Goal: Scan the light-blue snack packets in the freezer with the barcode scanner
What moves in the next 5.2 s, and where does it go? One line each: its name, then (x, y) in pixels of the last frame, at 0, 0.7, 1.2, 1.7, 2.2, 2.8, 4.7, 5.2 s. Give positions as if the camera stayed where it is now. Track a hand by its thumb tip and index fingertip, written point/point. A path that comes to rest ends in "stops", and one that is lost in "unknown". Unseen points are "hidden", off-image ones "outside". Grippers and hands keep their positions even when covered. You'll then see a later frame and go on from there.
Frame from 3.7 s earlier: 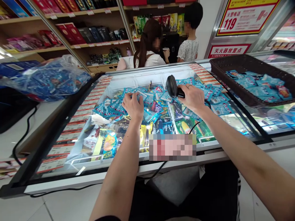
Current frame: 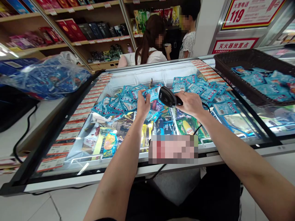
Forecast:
black handheld barcode scanner: (169, 98) (171, 96) (178, 90) (178, 89) (178, 90) (176, 92) (170, 99) (173, 95)
light-blue snack packet: (153, 93) (152, 93) (144, 96) (141, 97) (140, 98) (140, 98) hidden hidden
light-blue snack packet: hidden hidden (161, 92) (161, 92) (161, 92) (159, 97) hidden (149, 93)
left hand: (150, 94)/(147, 91) (148, 93)/(144, 90) (152, 97)/(152, 93) (149, 98)/(152, 94) (162, 102)/(164, 99) (163, 104)/(157, 92) unknown
right hand: (176, 103)/(175, 97) (177, 101)/(177, 95) (183, 97)/(184, 91) (184, 97)/(185, 90) (183, 97)/(184, 91) (182, 99)/(183, 93) (176, 104)/(175, 97) (180, 100)/(179, 94)

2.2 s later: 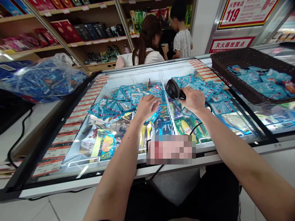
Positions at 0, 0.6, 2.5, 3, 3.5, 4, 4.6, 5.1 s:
black handheld barcode scanner: (175, 90) (173, 92) (167, 100) (169, 95) (179, 86) (188, 82) (194, 84) (198, 82)
light-blue snack packet: (157, 93) (156, 98) hidden (145, 94) hidden hidden hidden hidden
left hand: (159, 103)/(161, 99) (160, 104)/(154, 93) unknown
right hand: (180, 98)/(181, 91) (179, 99)/(180, 93) (173, 104)/(172, 98) (177, 100)/(176, 94) (184, 94)/(187, 88) (190, 90)/(195, 86) (198, 92)/(201, 88) (200, 88)/(204, 85)

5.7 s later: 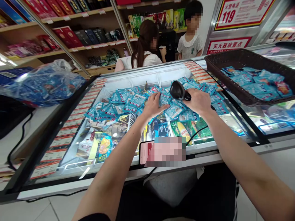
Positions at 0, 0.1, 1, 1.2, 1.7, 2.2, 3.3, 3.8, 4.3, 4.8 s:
black handheld barcode scanner: (179, 91) (177, 93) (162, 101) (159, 103) (159, 105) (158, 107) (169, 96) (170, 94) (170, 95) (169, 96)
light-blue snack packet: (164, 99) (161, 100) (139, 101) (139, 101) (140, 100) (140, 101) hidden hidden hidden hidden
left hand: (169, 106)/(162, 93) (167, 107)/(159, 95) (137, 101)/(132, 102) (137, 101)/(133, 102) (137, 102)/(133, 100) (137, 101)/(133, 100) (143, 106)/(147, 105) (143, 106)/(145, 101) (154, 111)/(154, 109) (155, 112)/(155, 99)
right hand: (184, 99)/(186, 93) (182, 100)/(184, 94) (168, 106)/(168, 100) (166, 108)/(166, 102) (166, 109)/(166, 104) (164, 111)/(164, 105) (174, 103)/(176, 97) stops

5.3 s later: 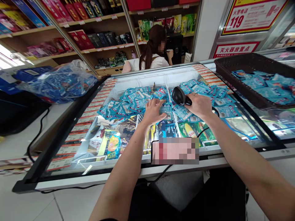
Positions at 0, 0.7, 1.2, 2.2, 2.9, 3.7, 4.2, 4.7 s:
black handheld barcode scanner: (181, 96) (176, 102) (175, 103) (178, 99) (185, 94) (185, 93) (185, 93) (181, 98)
light-blue snack packet: (165, 109) (158, 99) (156, 98) (153, 97) hidden hidden hidden hidden
light-blue snack packet: hidden hidden hidden hidden hidden (168, 109) (162, 98) (159, 97)
left hand: (164, 112)/(166, 101) (156, 102)/(152, 96) (154, 101)/(150, 96) (152, 100)/(145, 94) (160, 105)/(161, 102) (180, 114)/(174, 106) (163, 101)/(157, 97) (159, 100)/(155, 97)
right hand: (185, 103)/(187, 97) (183, 106)/(182, 101) (182, 108)/(181, 103) (185, 105)/(184, 99) (189, 101)/(192, 95) (190, 101)/(193, 95) (189, 101)/(193, 95) (187, 104)/(187, 98)

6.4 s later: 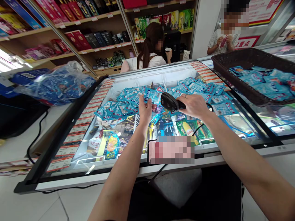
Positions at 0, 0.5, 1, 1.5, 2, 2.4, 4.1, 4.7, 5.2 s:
black handheld barcode scanner: (171, 103) (172, 101) (175, 97) (178, 95) (179, 94) (179, 95) (171, 102) stops
light-blue snack packet: (153, 96) (153, 96) (146, 101) hidden hidden hidden hidden hidden hidden
light-blue snack packet: hidden hidden hidden hidden (168, 107) (168, 105) (153, 95) stops
left hand: (152, 98)/(146, 93) (152, 98)/(147, 94) (145, 101)/(138, 93) (153, 104)/(153, 102) (173, 108)/(164, 108) (171, 110)/(165, 103) (148, 102)/(147, 93) (149, 102)/(149, 94) (149, 102)/(150, 94)
right hand: (179, 107)/(178, 101) (179, 106)/(178, 101) (182, 103)/(182, 98) (184, 101)/(185, 96) (185, 100)/(186, 95) (184, 101)/(186, 95) (178, 106)/(177, 100) stops

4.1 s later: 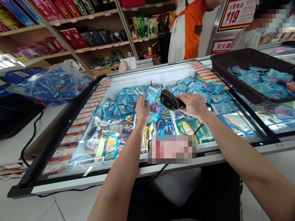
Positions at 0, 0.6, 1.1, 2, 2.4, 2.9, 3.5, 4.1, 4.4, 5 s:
black handheld barcode scanner: (171, 101) (171, 101) (171, 101) (169, 99) (174, 94) (180, 84) (186, 84) (182, 85) (177, 89) (178, 87)
light-blue snack packet: hidden hidden hidden hidden hidden hidden (175, 95) (173, 97) (167, 100) (168, 99)
left hand: (148, 101)/(147, 92) (149, 101)/(149, 93) (149, 101)/(150, 93) (150, 101)/(150, 93) (148, 101)/(144, 90) (158, 102)/(157, 98) (166, 101)/(167, 96) (172, 96)/(167, 96) (164, 97)/(159, 92) (176, 100)/(161, 98)
right hand: (179, 105)/(178, 100) (178, 106)/(177, 100) (177, 106)/(177, 100) (176, 105)/(176, 99) (181, 100)/(181, 94) (183, 91)/(187, 85) (189, 91)/(193, 86) (187, 92)/(189, 87) (183, 95)/(184, 90) (184, 95)/(185, 89)

